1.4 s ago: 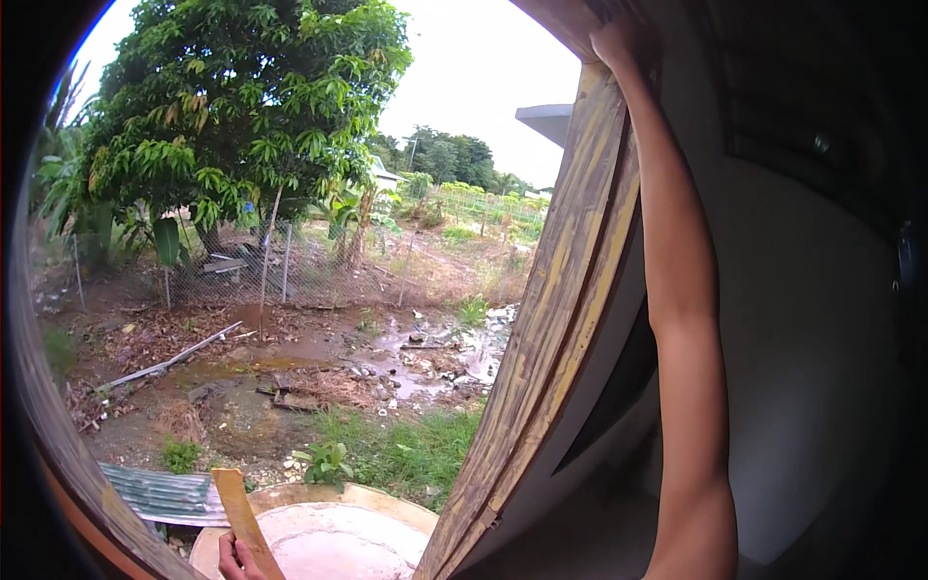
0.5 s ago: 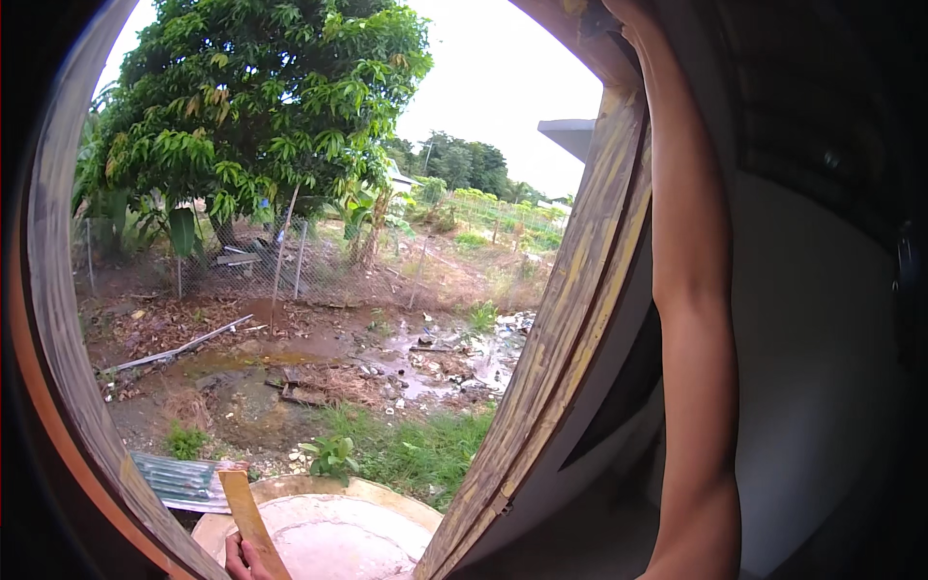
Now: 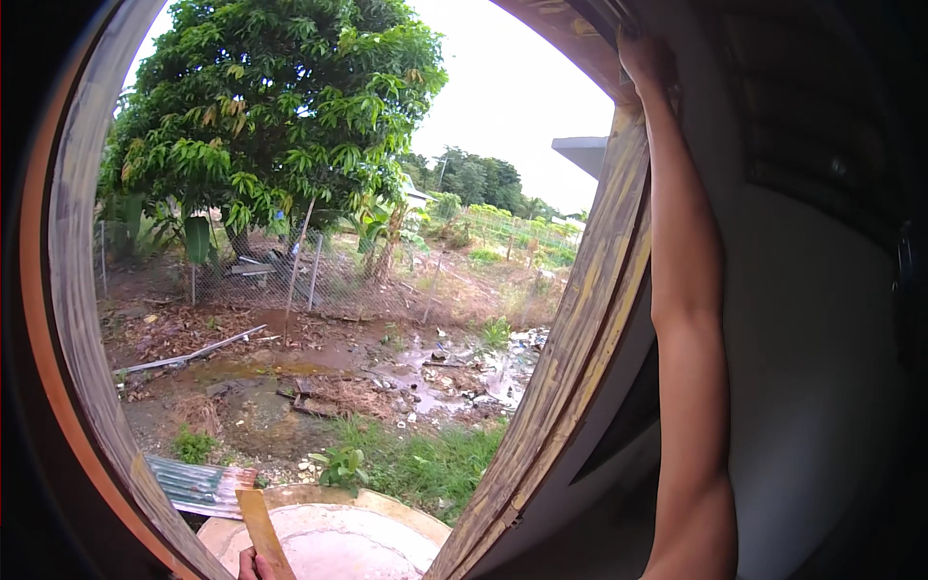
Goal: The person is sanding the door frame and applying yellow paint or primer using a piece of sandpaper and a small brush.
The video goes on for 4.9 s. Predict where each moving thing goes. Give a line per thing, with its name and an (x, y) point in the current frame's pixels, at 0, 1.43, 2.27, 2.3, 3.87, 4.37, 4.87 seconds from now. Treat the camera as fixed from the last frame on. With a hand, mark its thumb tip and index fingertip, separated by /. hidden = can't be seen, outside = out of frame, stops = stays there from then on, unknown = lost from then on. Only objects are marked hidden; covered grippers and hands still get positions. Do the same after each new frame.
long yellow putty-covered board: (265, 542) (230, 568) (260, 564) (256, 568) (342, 570) (365, 561) (360, 555)
black scraper blade with yellow stains: (632, 61) (581, 10) (473, 41) (424, 72) outside (403, 576) (389, 563)
left hand: (260, 556)/(254, 549) outside outside/(246, 578) outside/(241, 579) (340, 576)/(342, 574) (363, 564)/(362, 561) (362, 560)/(350, 558)
right hand: (628, 31)/(643, 39) outside (465, 31)/(465, 26) (420, 64)/(417, 63) outside outside/(398, 576) (404, 565)/(386, 556)

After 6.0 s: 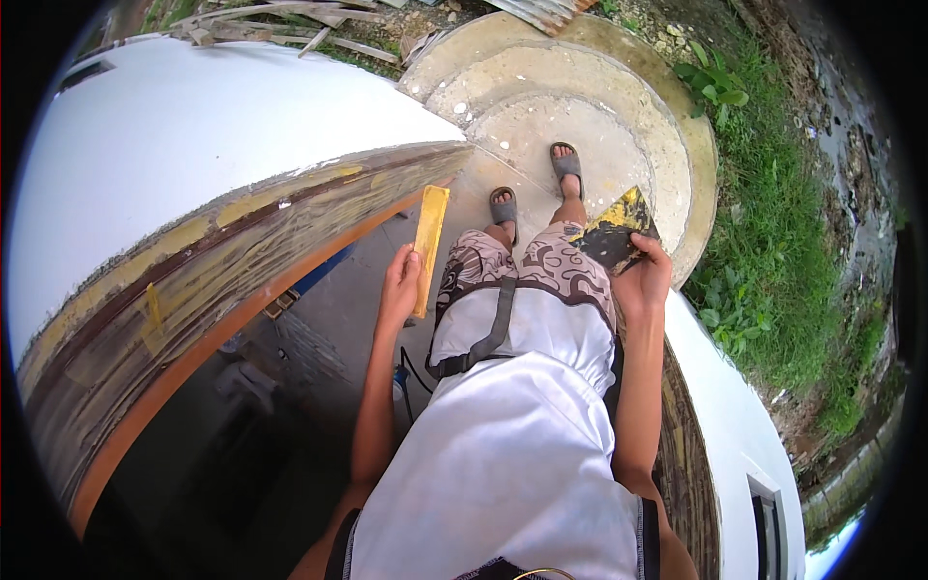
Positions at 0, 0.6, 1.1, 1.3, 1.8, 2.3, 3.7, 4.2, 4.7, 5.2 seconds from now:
long yellow putty-covered board: (426, 251) (460, 249) (456, 261) (443, 256) (452, 209) (479, 262) (495, 274) stops
black scraper blade with yellow stains: (618, 232) (653, 152) (641, 134) (612, 133) (630, 144) (536, 172) (468, 152) (481, 150) (476, 154) (466, 154)
left hand: (416, 250)/(416, 240) (481, 277)/(460, 259) (476, 283)/(461, 275) (460, 284)/(450, 278) (441, 216)/(445, 224) (473, 258)/(473, 271) (484, 275)/(485, 281) stops
right hand: (640, 231)/(630, 217) (670, 144)/(660, 131) (654, 124)/(643, 120) (619, 122)/(611, 116) (637, 139)/(631, 129) (538, 164)/(535, 160) (464, 143)/(468, 144) (477, 146)/(471, 143) (476, 151)/(470, 150) (461, 143)/(458, 145)

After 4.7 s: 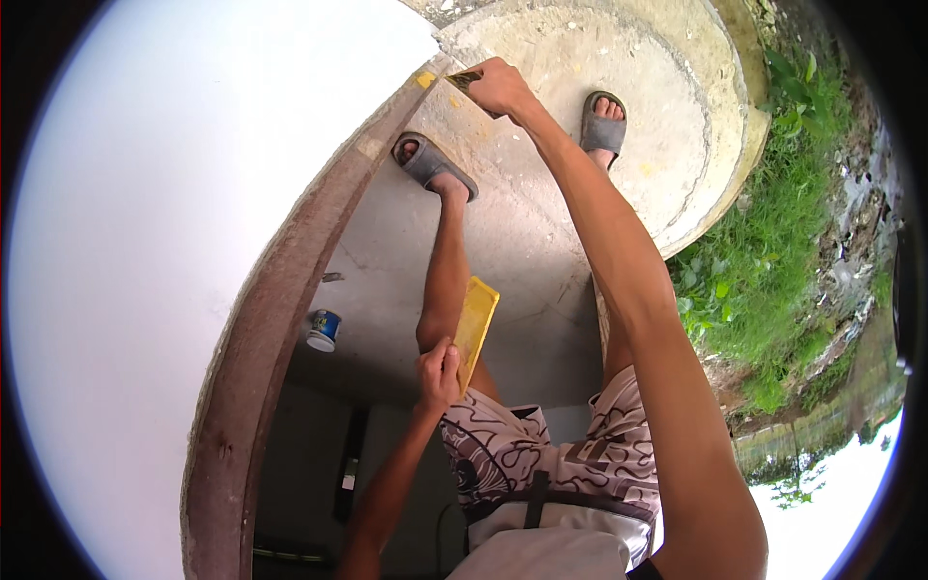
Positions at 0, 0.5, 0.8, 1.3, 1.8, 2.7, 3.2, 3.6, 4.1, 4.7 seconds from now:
long yellow putty-covered board: (471, 333) (476, 331) (476, 329) (471, 328) (473, 328) (479, 321) (483, 320) (484, 314) (488, 312) (478, 317)
black scraper blade with yellow stains: (470, 87) (452, 88) (437, 123) (436, 118) (455, 97) (429, 135) (464, 112) (410, 140) (433, 142) (442, 142)
left hand: (454, 344)/(454, 338) (459, 342)/(458, 336) (459, 339)/(459, 332) (456, 340)/(456, 333) (457, 338)/(457, 332) (457, 331)/(459, 340) (462, 327)/(464, 321) stops
right hand: (473, 84)/(460, 75) (446, 67)/(438, 64) (459, 110)/(442, 101) (443, 124)/(427, 102) (444, 72)/(453, 67) (436, 135)/(419, 113) (442, 84)/(452, 83) (429, 148)/(419, 128) (437, 151)/(425, 123) (429, 104)/(446, 105)

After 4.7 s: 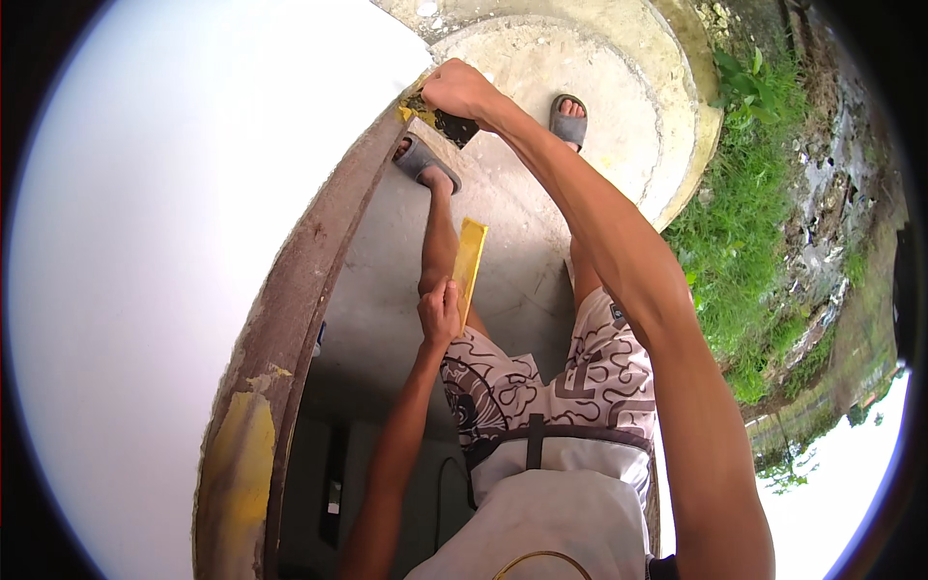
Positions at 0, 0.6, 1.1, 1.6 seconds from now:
black scraper blade with yellow stains: (442, 119) (456, 136) (442, 168) (429, 152)
right hand: (435, 91)/(446, 93) (460, 134)/(432, 121) (454, 159)/(434, 148) (420, 114)/(427, 121)

